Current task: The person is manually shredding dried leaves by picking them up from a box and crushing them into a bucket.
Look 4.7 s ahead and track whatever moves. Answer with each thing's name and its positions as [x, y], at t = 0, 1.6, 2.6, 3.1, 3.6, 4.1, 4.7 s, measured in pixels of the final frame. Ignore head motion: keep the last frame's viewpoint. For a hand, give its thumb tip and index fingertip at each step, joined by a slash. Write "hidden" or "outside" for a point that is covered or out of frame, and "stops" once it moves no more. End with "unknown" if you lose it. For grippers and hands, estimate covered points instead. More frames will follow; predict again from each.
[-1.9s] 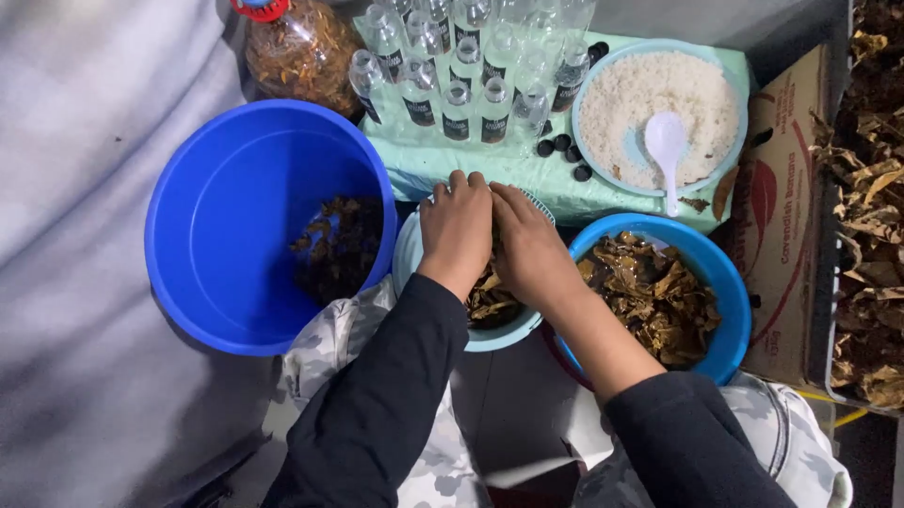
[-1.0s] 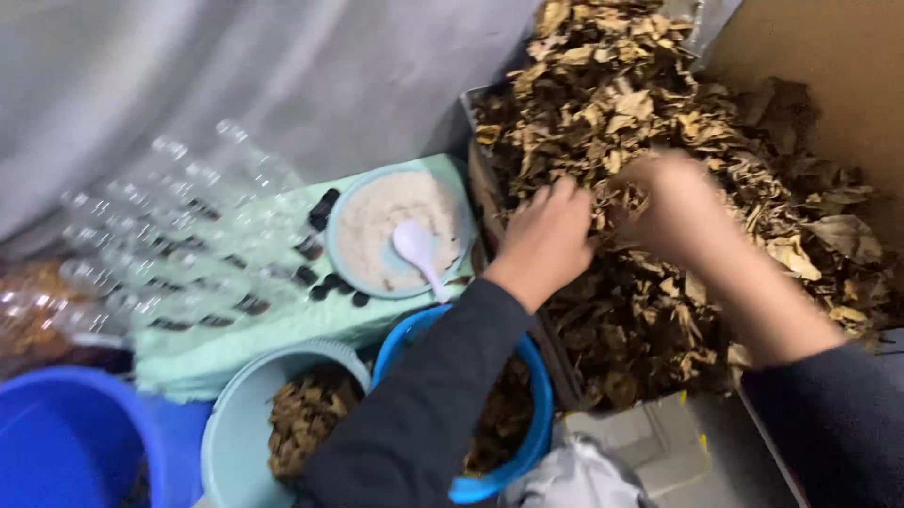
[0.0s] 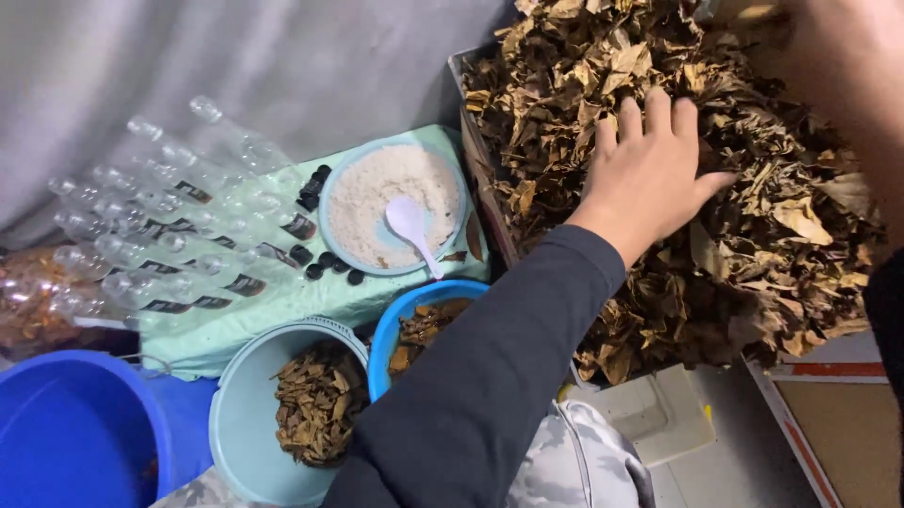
handful of dried brown leaves: [751, 20] [676, 37] [360, 399] [303, 424] [284, 447] [335, 433] hidden
left hand: [714, 176]/[672, 108] [499, 213]/[493, 228] [327, 411]/[323, 381] [280, 425]/[278, 407] [273, 433]/[257, 395] [302, 426]/[297, 386] [315, 425]/[319, 450]
right hand: [759, 54]/[754, 23] [684, 54]/[691, 10] [370, 410]/[355, 404] [310, 419]/[309, 445] [287, 472]/[230, 407] [341, 431]/[316, 397] [358, 407]/[369, 413]

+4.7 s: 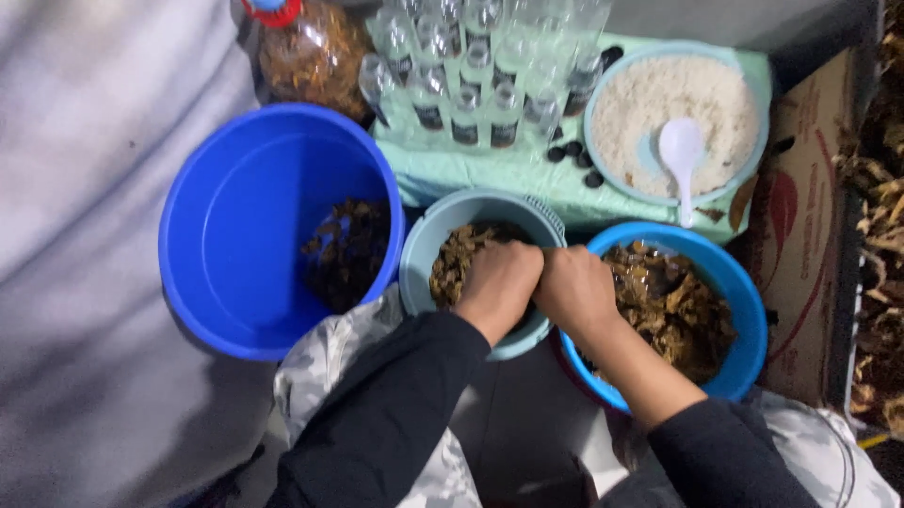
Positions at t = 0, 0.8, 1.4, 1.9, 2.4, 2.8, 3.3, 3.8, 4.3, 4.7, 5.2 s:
left hand: [520, 262]/[516, 283] [527, 252]/[534, 248] [529, 255]/[541, 220] [522, 241]/[514, 204] [524, 239]/[524, 218] [524, 269]/[518, 243] [529, 253]/[519, 278] [541, 244]/[537, 245] [520, 256]/[522, 256] [529, 250]/[523, 266] [513, 244]/[511, 244]
right hand: [549, 273]/[554, 284] [555, 255]/[553, 237] [538, 261]/[539, 249] [505, 277]/[518, 225] [517, 277]/[525, 239] [534, 276]/[524, 265] [537, 254]/[552, 275] [551, 262]/[557, 269] [550, 250]/[549, 248] [547, 259]/[550, 268] [529, 250]/[530, 227]

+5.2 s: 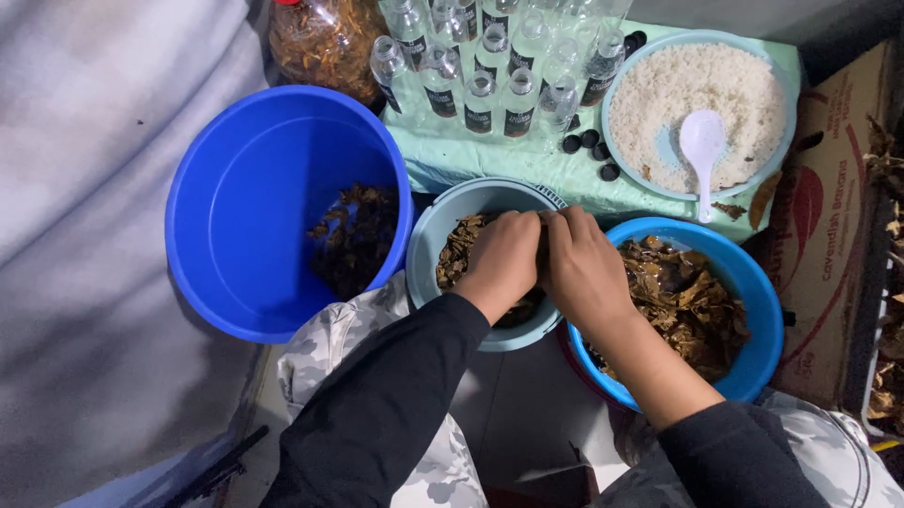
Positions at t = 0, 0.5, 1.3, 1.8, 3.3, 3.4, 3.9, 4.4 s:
left hand: [528, 237]/[526, 237] [545, 247]/[537, 263] [546, 244]/[538, 257] [555, 234]/[552, 241] [532, 225]/[530, 224] [535, 233]/[535, 247] [538, 240]/[542, 219] [536, 229]/[536, 223]
right hand: [545, 244]/[547, 220] [556, 242]/[567, 259] [565, 251]/[571, 246] [572, 251]/[574, 260] [557, 246]/[559, 235] [557, 246]/[560, 258] [553, 259]/[550, 241] [553, 251]/[553, 224]

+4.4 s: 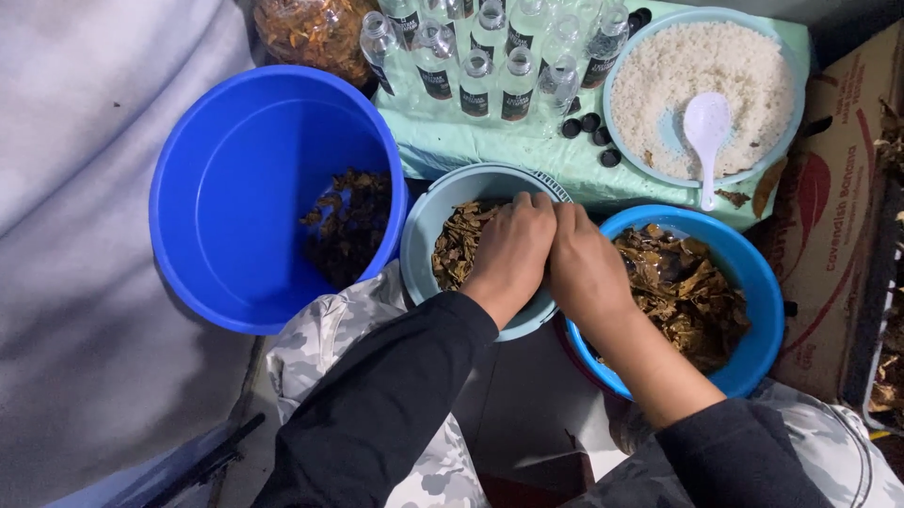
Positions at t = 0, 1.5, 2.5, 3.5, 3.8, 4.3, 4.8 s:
handful of dried brown leaves: hidden [535, 251] [472, 227] hidden hidden hidden hidden
left hand: [535, 220]/[535, 213] [519, 210]/[510, 247] [456, 196]/[458, 227] [642, 235]/[645, 237] outside outside outside
right hand: [553, 242]/[552, 215] [543, 246]/[562, 257] [474, 231]/[477, 231] [682, 259]/[676, 203] outside outside outside

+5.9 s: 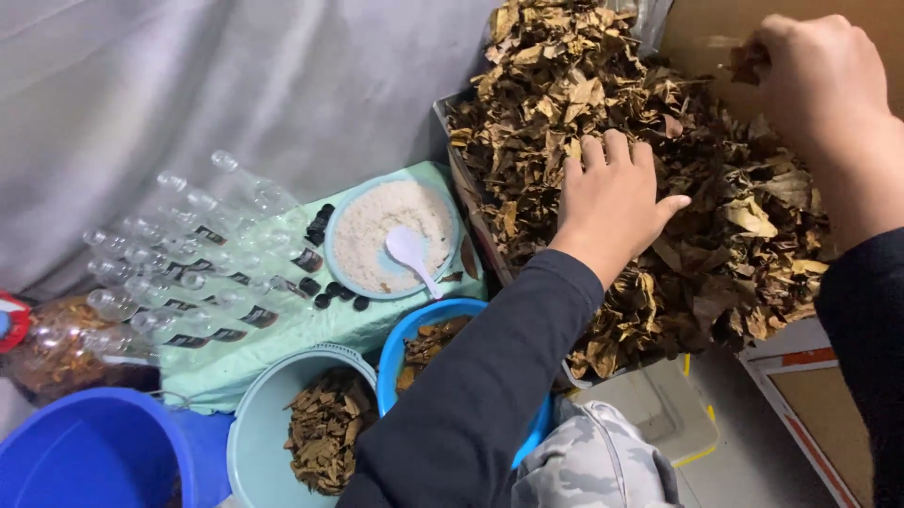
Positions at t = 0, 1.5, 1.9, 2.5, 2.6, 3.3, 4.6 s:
handful of dried brown leaves: [749, 62] hidden hidden [798, 25] [647, 105] [344, 424] [342, 439]
left hand: [680, 191]/[624, 148] [580, 223]/[562, 238] [585, 242]/[567, 265] [550, 255]/[534, 258] [536, 249]/[506, 244] [332, 437]/[317, 400] [313, 435]/[299, 376]

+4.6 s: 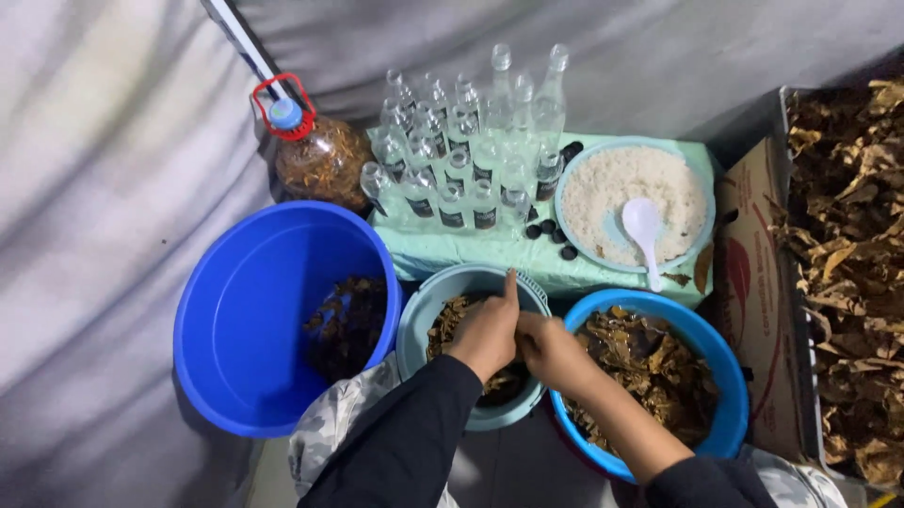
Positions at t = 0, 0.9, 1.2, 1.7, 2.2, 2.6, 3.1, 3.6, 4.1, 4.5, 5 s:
left hand: [499, 323]/[511, 269] [520, 328]/[515, 342] [522, 326]/[516, 343] [526, 321]/[521, 327] [522, 322]/[518, 340] [522, 320]/[522, 333] [508, 323]/[505, 340] [520, 317]/[514, 335] [507, 325]/[505, 335] [513, 304]/[512, 322] [523, 312]/[527, 300]
right hand: [523, 335]/[504, 338] [541, 326]/[542, 331] [528, 327]/[545, 343] [537, 330]/[544, 339] [545, 325]/[543, 322] [540, 330]/[546, 345] [539, 326]/[536, 311] [536, 324]/[545, 337] [541, 336]/[536, 313] [532, 327]/[543, 320] [538, 331]/[552, 340]

